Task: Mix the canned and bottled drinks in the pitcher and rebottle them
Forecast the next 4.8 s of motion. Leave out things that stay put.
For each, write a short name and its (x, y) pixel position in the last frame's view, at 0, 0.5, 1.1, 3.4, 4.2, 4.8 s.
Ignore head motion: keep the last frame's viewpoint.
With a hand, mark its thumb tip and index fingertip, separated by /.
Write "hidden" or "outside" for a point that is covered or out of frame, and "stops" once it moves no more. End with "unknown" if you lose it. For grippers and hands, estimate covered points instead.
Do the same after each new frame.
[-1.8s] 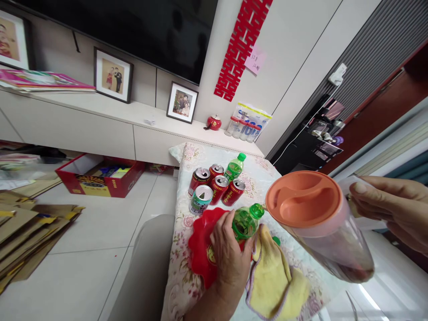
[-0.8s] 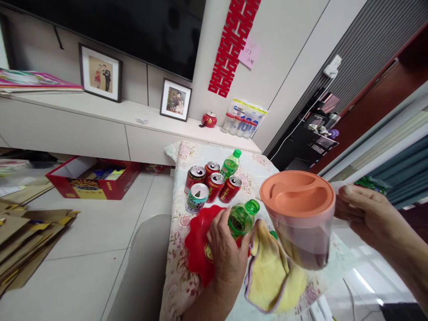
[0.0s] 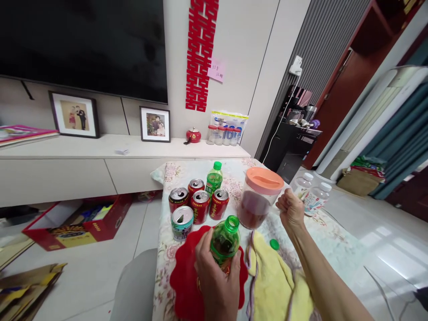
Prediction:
clear pitcher with orange lid: (258, 198) (276, 193) stops
green bottle cap: (274, 244) (274, 244) (279, 240) (233, 223) stops
left hand: (230, 246)/(210, 231) (231, 247)/(208, 231) (231, 248)/(211, 231) (231, 237)/(224, 219) (231, 235)/(226, 217) unknown
right hand: (286, 186)/(281, 188) (285, 205)/(283, 203) (274, 242)/(272, 237) (238, 230)/(231, 232) (234, 227)/(229, 235) (235, 224)/(226, 233)

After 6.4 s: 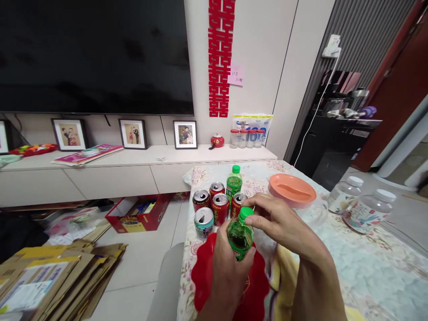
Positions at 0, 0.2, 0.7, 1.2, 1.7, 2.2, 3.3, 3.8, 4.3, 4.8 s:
green plastic tea bottle: (239, 240) (238, 238) (238, 236) (237, 235) (237, 236) (237, 235) (237, 236) (236, 236) (236, 246) (234, 253)
green bottle cap: (246, 213) (245, 212) (244, 210) (242, 209) (243, 209) (243, 208) (242, 209) (240, 208) (239, 210) (239, 204)
left hand: (247, 247)/(233, 224) (246, 246)/(232, 223) (245, 245)/(232, 222) (244, 243)/(232, 221) (245, 241)/(231, 220) (244, 241)/(231, 220) (245, 242)/(232, 220) (244, 242)/(232, 220) (248, 248)/(236, 222) (245, 256)/(237, 240)
right hand: (245, 216)/(240, 213) (246, 216)/(238, 204) (242, 212)/(234, 201) (243, 211)/(233, 195) (240, 212)/(232, 195) (240, 212)/(233, 195) (243, 210)/(234, 192) (239, 211)/(231, 197) (238, 215)/(224, 207) (226, 206)/(230, 213)

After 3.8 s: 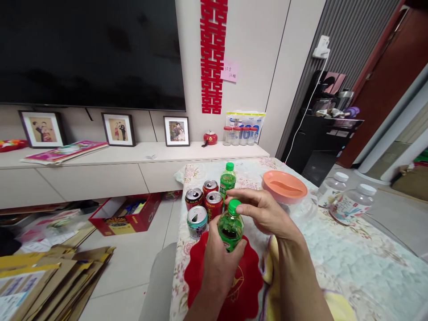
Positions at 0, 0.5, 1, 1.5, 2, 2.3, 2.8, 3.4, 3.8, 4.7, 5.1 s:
green plastic tea bottle: (230, 234) (230, 244) (228, 251) (225, 245) (227, 253) (225, 244) (229, 253) (229, 258) (224, 246) (221, 240) (228, 256)
green bottle cap: (235, 206) (233, 208) (234, 202) (232, 202) (231, 202) (228, 199) (235, 205) (230, 202) (228, 201) (224, 200) (228, 203)
left hand: (238, 239)/(226, 218) (242, 246)/(230, 220) (240, 254)/(231, 238) (239, 244)/(229, 222) (239, 255)/(234, 237) (241, 242)/(227, 214) (240, 259)/(234, 238) (247, 256)/(236, 233) (240, 243)/(228, 225) (235, 233)/(221, 218) (245, 253)/(235, 231)
right hand: (233, 209)/(225, 195) (233, 213)/(218, 206) (220, 204)/(225, 212) (224, 202)/(220, 209) (218, 203)/(223, 209) (211, 198)/(218, 204) (218, 209)/(225, 212) (239, 194)/(218, 203) (228, 201)/(218, 200) (222, 201)/(215, 198) (235, 195)/(216, 200)

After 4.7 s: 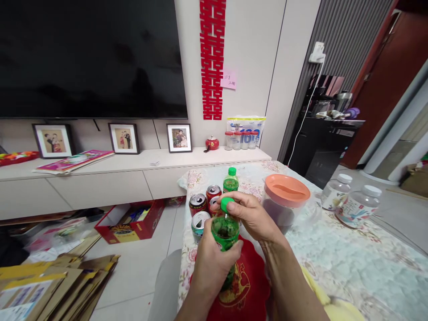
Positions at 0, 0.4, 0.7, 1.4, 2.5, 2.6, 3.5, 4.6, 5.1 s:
green plastic tea bottle: (225, 244) (233, 261) (233, 257) (225, 239) (225, 252) (224, 248) (411, 305) (331, 193) (324, 191)
green bottle cap: (227, 204) (231, 207) (231, 206) (226, 203) (227, 222) (229, 219) outside (347, 168) (338, 169)
left hand: (239, 237)/(225, 223) (250, 257)/(239, 235) (251, 254)/(238, 233) (238, 233)/(220, 215) unknown
right hand: (226, 206)/(218, 203) (238, 199)/(220, 204) (236, 207)/(222, 206) (227, 202)/(225, 205) (219, 231)/(231, 227) (221, 230)/(232, 227) outside (334, 174)/(340, 172) (327, 172)/(333, 170)

